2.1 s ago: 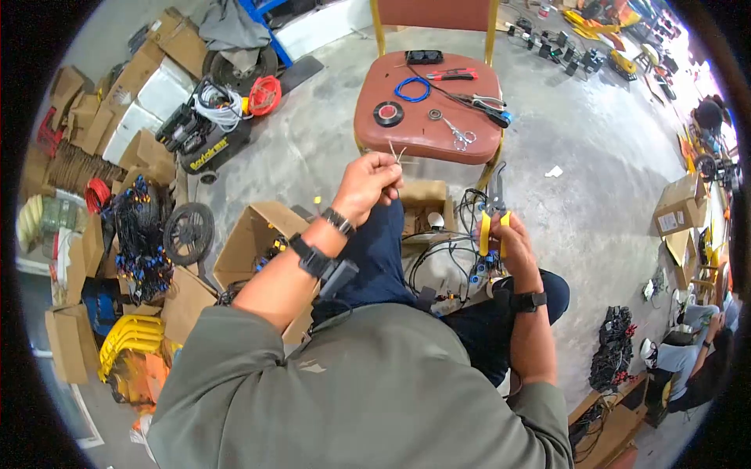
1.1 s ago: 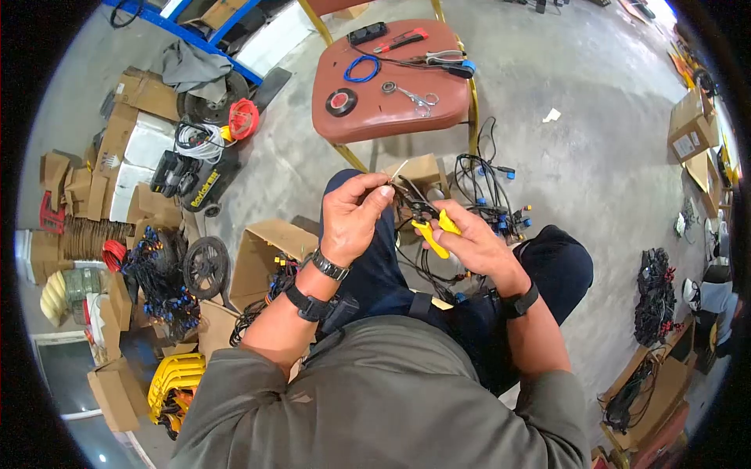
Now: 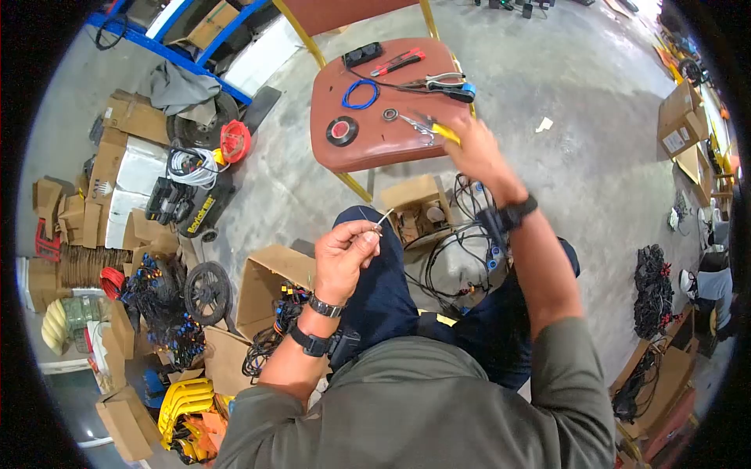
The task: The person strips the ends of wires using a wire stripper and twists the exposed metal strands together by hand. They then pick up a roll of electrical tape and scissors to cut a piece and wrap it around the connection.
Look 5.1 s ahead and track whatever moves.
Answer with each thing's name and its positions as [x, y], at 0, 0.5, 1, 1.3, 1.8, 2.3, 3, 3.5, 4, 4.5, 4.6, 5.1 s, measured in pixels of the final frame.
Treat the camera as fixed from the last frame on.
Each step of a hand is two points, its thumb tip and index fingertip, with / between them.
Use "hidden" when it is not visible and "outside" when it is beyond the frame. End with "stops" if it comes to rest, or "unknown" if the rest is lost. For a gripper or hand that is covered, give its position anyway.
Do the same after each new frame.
yellow-handled wire stripper: [432, 128] [428, 107] stops
bunch of short thin wires: [379, 224] [397, 236] [450, 260] [446, 260] [437, 240] [437, 235] [438, 251] [434, 236] [425, 224] [426, 226] [434, 234] [424, 225]
left hand: [372, 233]/[375, 227] [393, 245]/[392, 233] [441, 274]/[442, 259] [441, 268]/[441, 258] [432, 251]/[434, 247] [428, 240]/[433, 241] [428, 255]/[428, 255] [426, 237]/[427, 236] [420, 225]/[420, 225] [423, 233]/[426, 232] [430, 242]/[432, 242] [420, 230]/[425, 232]
right hand: [449, 140]/[445, 119] [424, 224]/[417, 221] [470, 252]/[464, 248] [466, 248]/[462, 245] [464, 240]/[462, 235] [463, 238]/[464, 234] [466, 250]/[462, 246] [456, 253]/[459, 253] [453, 244]/[453, 239] [448, 230]/[440, 225] [451, 227]/[444, 223] [440, 249]/[435, 247]

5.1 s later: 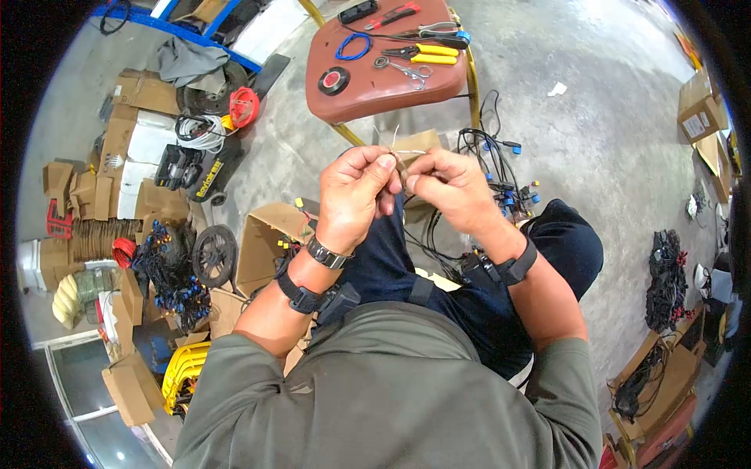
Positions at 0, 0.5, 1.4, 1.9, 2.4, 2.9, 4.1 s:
bunch of short thin wires: [394, 152] [412, 170] [407, 164] [413, 172] [413, 174] [415, 179] [419, 179]
left hand: [388, 156]/[395, 160] [402, 172]/[409, 179] [397, 165]/[403, 170] [400, 173]/[408, 178] [401, 172]/[406, 180] [403, 179]/[408, 185] [410, 177]/[410, 188]
right hand: [413, 181]/[408, 179] [436, 158]/[432, 155] [424, 166]/[424, 157] [425, 164]/[426, 158] [430, 164]/[432, 160] [429, 164]/[430, 160] [435, 161]/[436, 157]

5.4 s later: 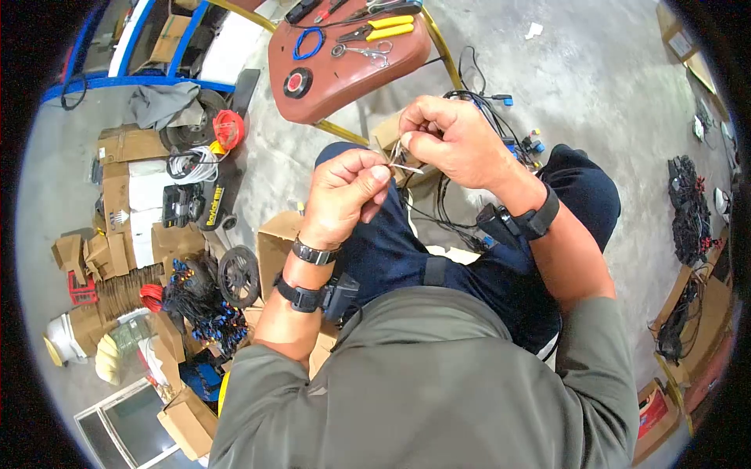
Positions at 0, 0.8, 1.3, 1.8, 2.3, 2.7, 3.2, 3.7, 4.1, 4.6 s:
bunch of short thin wires: [392, 164] [374, 161] [382, 166] [388, 170] [383, 168] [385, 177] [372, 179] [379, 171] [371, 170] [367, 163]
left hand: [383, 167]/[386, 170] [368, 167]/[370, 166] [376, 171]/[376, 172] [379, 176]/[378, 175] [379, 173]/[377, 170] [379, 185]/[376, 182] [365, 183]/[364, 186] [373, 178]/[371, 177] [361, 174]/[361, 172] [355, 170]/[357, 170]
right hand: [408, 140]/[405, 136] [385, 173]/[384, 177] [405, 152]/[402, 150] [396, 163]/[393, 164] [401, 182]/[397, 176] [397, 174]/[394, 174] [391, 181]/[381, 175] [395, 169]/[393, 163] [376, 180]/[375, 181] [383, 159]/[380, 159]

